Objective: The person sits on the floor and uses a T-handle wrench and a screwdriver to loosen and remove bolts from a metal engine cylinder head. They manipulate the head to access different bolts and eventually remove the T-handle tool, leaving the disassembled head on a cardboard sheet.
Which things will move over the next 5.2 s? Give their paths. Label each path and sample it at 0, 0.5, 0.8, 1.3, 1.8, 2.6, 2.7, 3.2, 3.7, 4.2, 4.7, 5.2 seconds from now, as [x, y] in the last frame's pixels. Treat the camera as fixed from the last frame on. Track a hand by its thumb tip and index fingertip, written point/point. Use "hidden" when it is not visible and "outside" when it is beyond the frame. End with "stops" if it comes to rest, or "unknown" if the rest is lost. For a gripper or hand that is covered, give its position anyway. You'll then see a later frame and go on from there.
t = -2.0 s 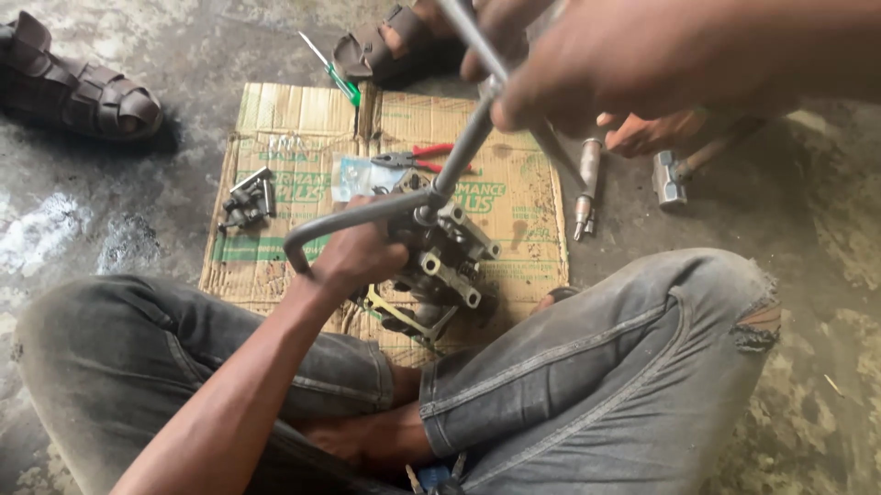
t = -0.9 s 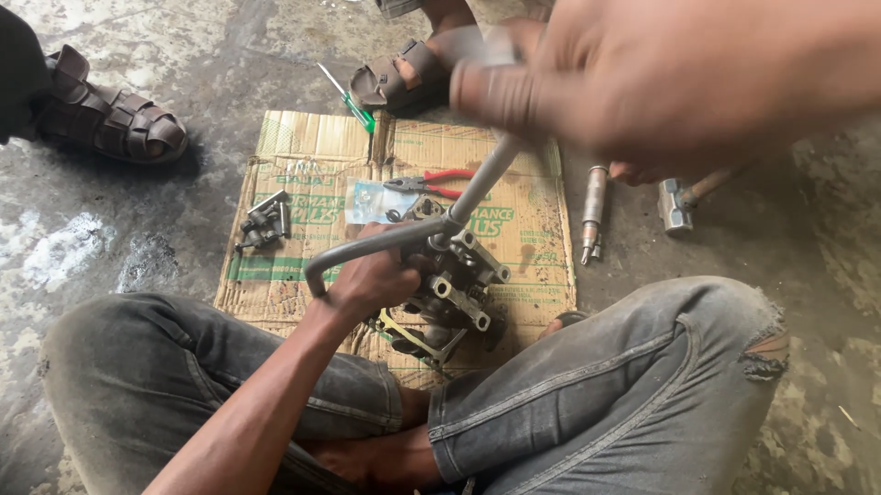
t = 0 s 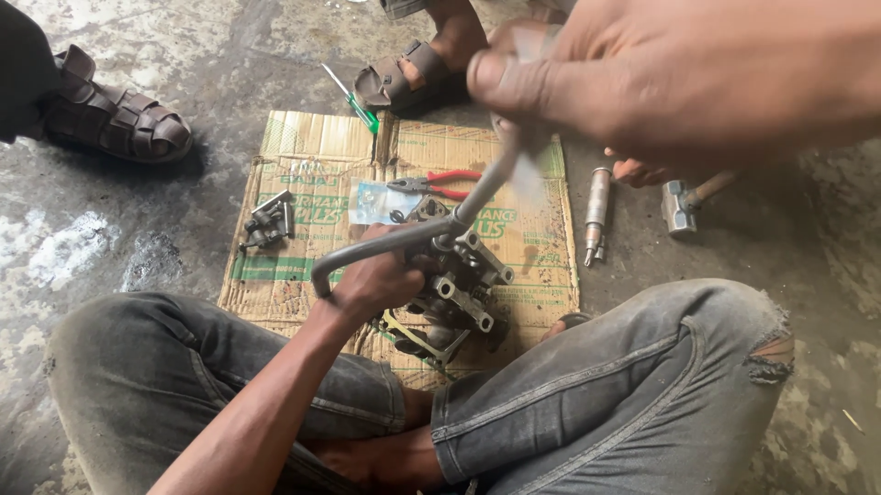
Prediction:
C-shaped clamp tool with T-handle: [449, 224] [447, 226] [448, 225] [448, 223] [447, 222] [447, 228] [444, 231] [448, 225] [446, 227] [446, 226] [448, 231] [438, 241]
left hand: [417, 261]/[428, 250] [417, 263]/[430, 250] [416, 261]/[424, 255] [418, 262]/[427, 252] [417, 263]/[430, 254] [415, 266]/[434, 245] [410, 266]/[438, 239] [416, 266]/[427, 254] [414, 265]/[430, 247] [414, 271]/[426, 254] [419, 258]/[452, 236] [423, 252]/[443, 241]
right hand: [499, 97]/[552, 164] [515, 121]/[574, 162] [509, 75]/[535, 124] [519, 76]/[548, 131] [516, 49]/[517, 99] [535, 100]/[561, 106] [541, 91]/[570, 114] [526, 133]/[498, 122] [554, 144]/[541, 126] [553, 132]/[542, 126] [499, 252]/[479, 162] [424, 300]/[461, 251]

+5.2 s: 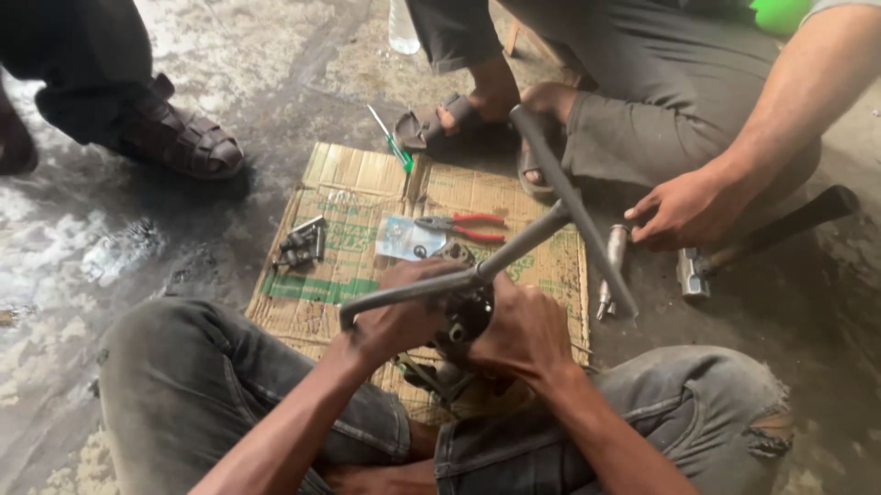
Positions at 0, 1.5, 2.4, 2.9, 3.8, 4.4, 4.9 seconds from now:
C-shaped clamp tool with T-handle: [468, 278] [102, 314] [102, 323] [106, 314] stops
metal engine cylinder head: [461, 330] [459, 322] [457, 314] [453, 323] [445, 339] [440, 344] [423, 317]
left hand: [452, 286]/[471, 278] [84, 331]/[88, 306] [148, 399]/[179, 395] [51, 397]/[105, 415] [424, 368]/[427, 268] [422, 343]/[441, 305] [411, 336]/[378, 309]
right hand: [446, 331]/[486, 289] [451, 323]/[476, 262] [449, 315]/[478, 252] [444, 324]/[461, 263] [537, 298]/[537, 302] [503, 297]/[503, 277] [498, 293]/[499, 271]

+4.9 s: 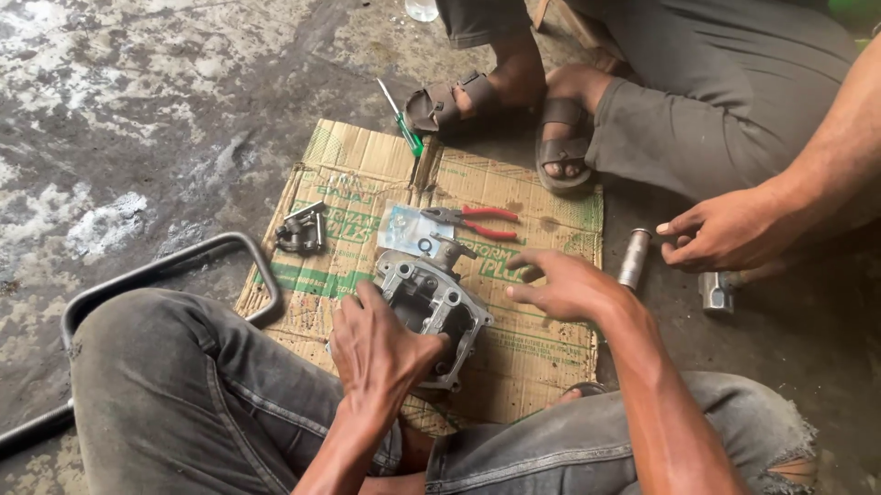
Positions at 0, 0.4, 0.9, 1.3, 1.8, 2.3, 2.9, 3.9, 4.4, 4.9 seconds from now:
bunch of small metal rocker parts: [300, 234] [300, 234] [300, 234] [300, 234] [300, 234] [300, 234] [300, 234] [328, 246] [336, 250] [380, 213]
short steel pin: [304, 212] [304, 212] [304, 212] [304, 212] [304, 212] [304, 212] [304, 212] hidden hidden [405, 216]
left hand: [414, 335]/[380, 306] [457, 324]/[389, 303] [391, 277]/[395, 284] [393, 272]/[399, 281] [397, 273]/[391, 275] [394, 281]/[388, 277] [395, 284]/[389, 280] [333, 270]/[342, 246] [341, 265]/[341, 254] [392, 207]/[394, 207]
right hand: [509, 293]/[511, 268] [486, 330]/[492, 321] [471, 284]/[454, 310] [481, 279]/[446, 310] [502, 266]/[474, 302] [480, 286]/[461, 323] [485, 279]/[470, 305] [477, 318]/[481, 303] stops

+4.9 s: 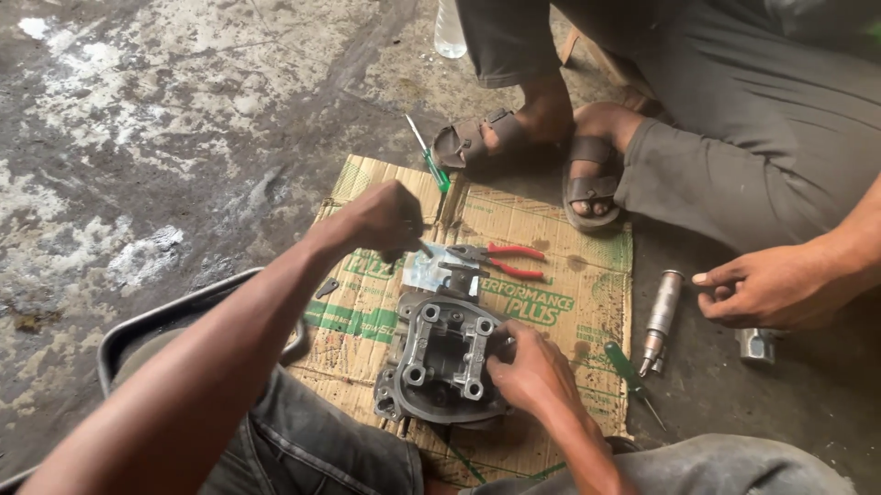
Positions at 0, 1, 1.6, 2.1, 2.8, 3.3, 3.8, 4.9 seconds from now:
bunch of small metal rocker parts: [399, 245] [403, 265] [403, 260] [411, 262] hidden hidden hidden [399, 267]
short steel pin: [424, 249] [420, 255] [420, 255] hidden hidden hidden hidden [473, 317]
left hand: [411, 240]/[413, 239] [328, 267]/[336, 254] [373, 260]/[383, 251] [421, 265]/[414, 241] [412, 261]/[417, 250] [428, 270]/[423, 267] [412, 255]/[411, 258] [462, 299]/[482, 307]
right hand: [493, 360]/[500, 335] [491, 363]/[502, 329] [493, 365]/[505, 322] [491, 365]/[505, 320] [493, 369]/[505, 322] [492, 367]/[507, 325] [497, 355]/[510, 319] [521, 320]/[507, 311]

